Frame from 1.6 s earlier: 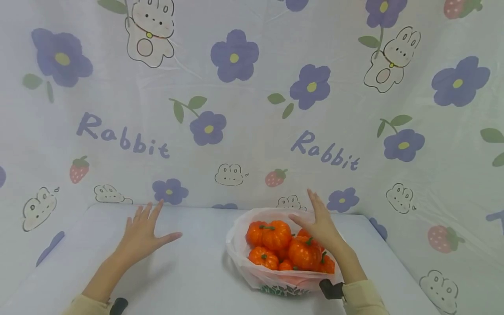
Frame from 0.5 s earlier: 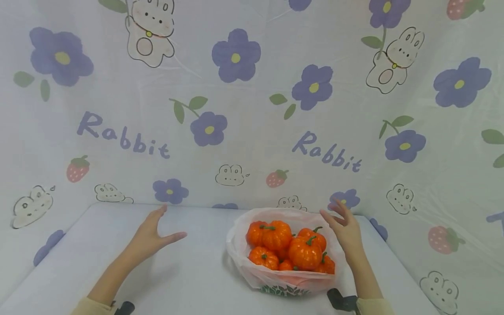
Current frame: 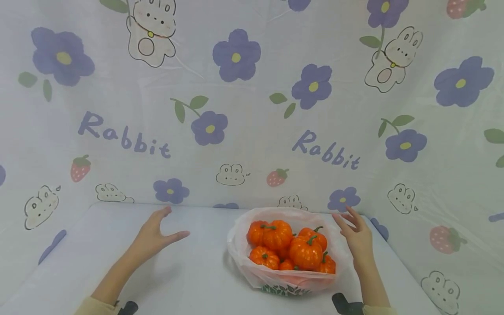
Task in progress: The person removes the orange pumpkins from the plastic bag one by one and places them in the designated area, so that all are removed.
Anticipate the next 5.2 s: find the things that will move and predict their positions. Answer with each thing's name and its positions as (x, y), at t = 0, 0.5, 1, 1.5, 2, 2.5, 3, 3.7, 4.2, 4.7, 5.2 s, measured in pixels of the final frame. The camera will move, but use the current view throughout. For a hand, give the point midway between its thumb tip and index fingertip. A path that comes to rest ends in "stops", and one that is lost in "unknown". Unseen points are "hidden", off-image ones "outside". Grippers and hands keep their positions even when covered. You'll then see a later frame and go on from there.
left hand: (189, 213) (194, 212) (199, 212) (202, 213) (206, 215) (211, 216) (216, 215) (229, 217) (238, 219) (251, 222) unknown
right hand: (339, 205) (345, 215) (347, 223) (345, 228) (344, 231) (343, 232) stops

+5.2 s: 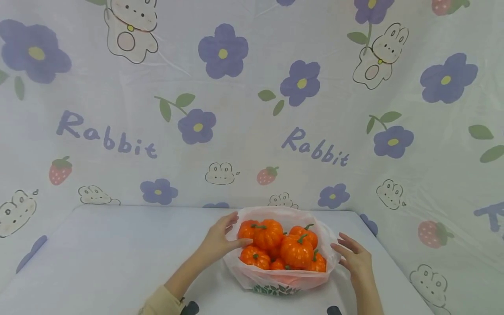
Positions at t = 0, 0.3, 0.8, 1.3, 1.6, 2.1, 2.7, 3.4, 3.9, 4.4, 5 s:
orange pumpkin with green stem: (269, 234) (269, 234) (269, 234) (269, 234) (269, 234) (269, 234) (269, 234) (265, 233) (258, 227) (244, 223) (217, 213)

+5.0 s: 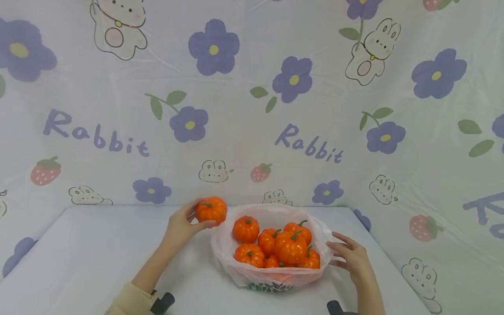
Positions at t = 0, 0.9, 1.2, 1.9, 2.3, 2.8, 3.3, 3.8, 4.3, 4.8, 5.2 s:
orange pumpkin with green stem: (211, 211) (166, 206) (153, 207) (122, 217) (109, 226) (100, 230) stops
left hand: (217, 205) (176, 201) (164, 202) (135, 211) (122, 216) (113, 221) (111, 223) (110, 220) (122, 210) (149, 205) (167, 205)

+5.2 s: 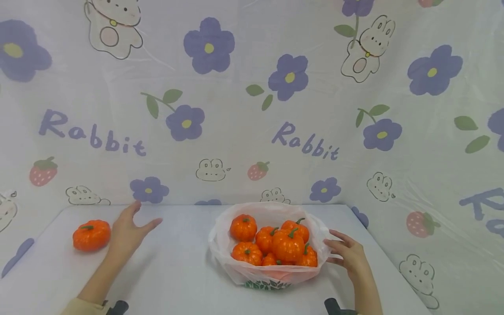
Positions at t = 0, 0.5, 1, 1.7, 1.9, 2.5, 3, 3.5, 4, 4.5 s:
left hand: (164, 206) (186, 206) (214, 208) (244, 214) (251, 217) (267, 224) (277, 227) (284, 229) (286, 233) (287, 233)

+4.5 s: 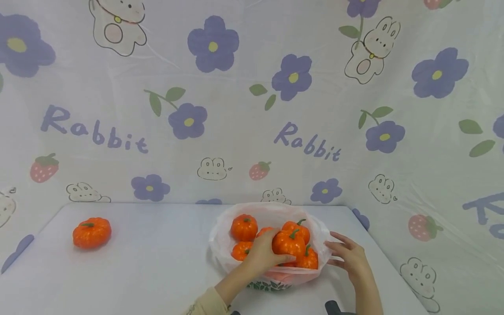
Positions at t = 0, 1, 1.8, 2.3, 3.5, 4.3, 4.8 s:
orange pumpkin with green stem: (289, 247) (283, 246) (265, 236) (247, 226) (189, 218) (149, 221) (136, 222)
left hand: (289, 234) (284, 233) (266, 223) (252, 216) (198, 209) (163, 212) (150, 215)

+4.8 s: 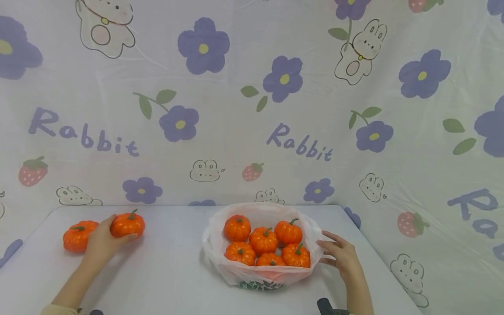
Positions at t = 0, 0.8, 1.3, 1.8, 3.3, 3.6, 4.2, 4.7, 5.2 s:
orange pumpkin with green stem: (128, 227) (121, 232) (119, 232) (118, 234) stops
left hand: (142, 219) (135, 223) (133, 223) (132, 221) (127, 217) (131, 213) (153, 207) (175, 209) (194, 211)

